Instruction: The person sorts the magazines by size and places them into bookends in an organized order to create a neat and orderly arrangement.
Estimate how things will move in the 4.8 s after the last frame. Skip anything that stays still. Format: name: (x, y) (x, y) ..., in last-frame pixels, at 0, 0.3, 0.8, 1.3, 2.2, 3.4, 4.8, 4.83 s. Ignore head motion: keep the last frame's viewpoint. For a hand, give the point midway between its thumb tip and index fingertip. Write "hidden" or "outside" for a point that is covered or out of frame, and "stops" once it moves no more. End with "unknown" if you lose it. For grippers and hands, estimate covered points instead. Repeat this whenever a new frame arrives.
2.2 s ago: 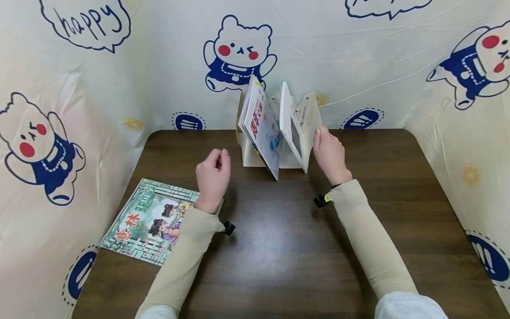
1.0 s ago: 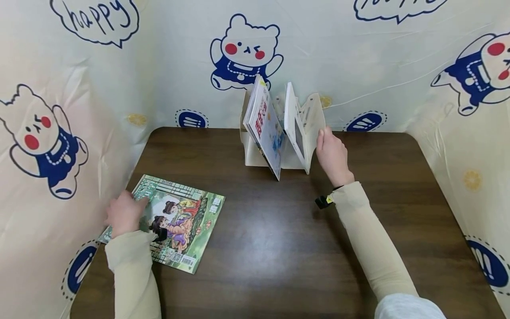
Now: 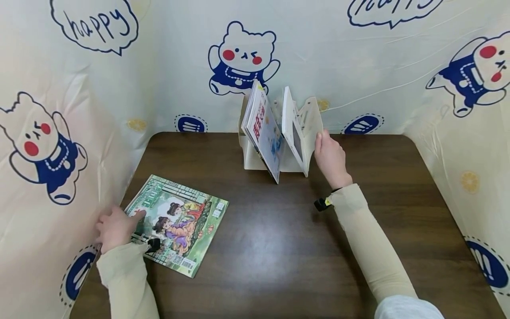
green illustrated magazine: (170, 223) (175, 220) (178, 218) (182, 214) (183, 204) (168, 170) (216, 166) (217, 166)
left hand: (120, 213) (116, 212) (114, 206) (119, 205) (125, 180) (148, 181) (198, 178) (199, 177)

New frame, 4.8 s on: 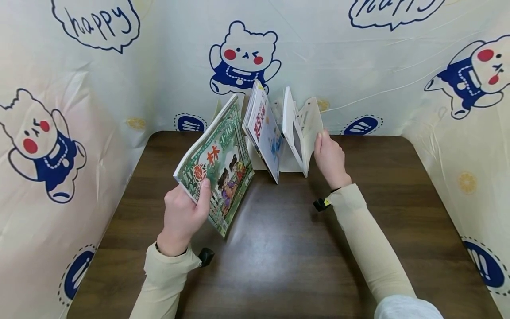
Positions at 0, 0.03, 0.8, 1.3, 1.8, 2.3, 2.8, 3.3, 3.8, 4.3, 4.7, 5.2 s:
green illustrated magazine: (218, 166) (219, 166) (233, 150) (240, 157) (250, 165) (239, 160) (237, 146) (235, 144) (235, 141) (237, 130) (236, 123) (236, 123)
left hand: (199, 177) (201, 176) (218, 154) (226, 165) (230, 180) (224, 171) (221, 158) (221, 153) (222, 150) (226, 137) (226, 130) (227, 129)

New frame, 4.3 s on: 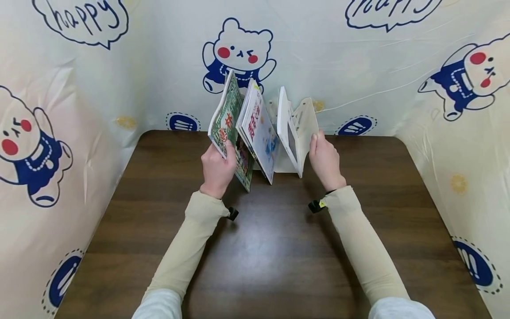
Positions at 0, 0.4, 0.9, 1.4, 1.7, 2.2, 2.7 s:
left hand: (220, 138) (220, 131) (221, 129) (226, 133) (226, 138) (225, 150) (220, 161)
right hand: (307, 137) (307, 137) (308, 137) (307, 136) (306, 136) (305, 138) (306, 153)

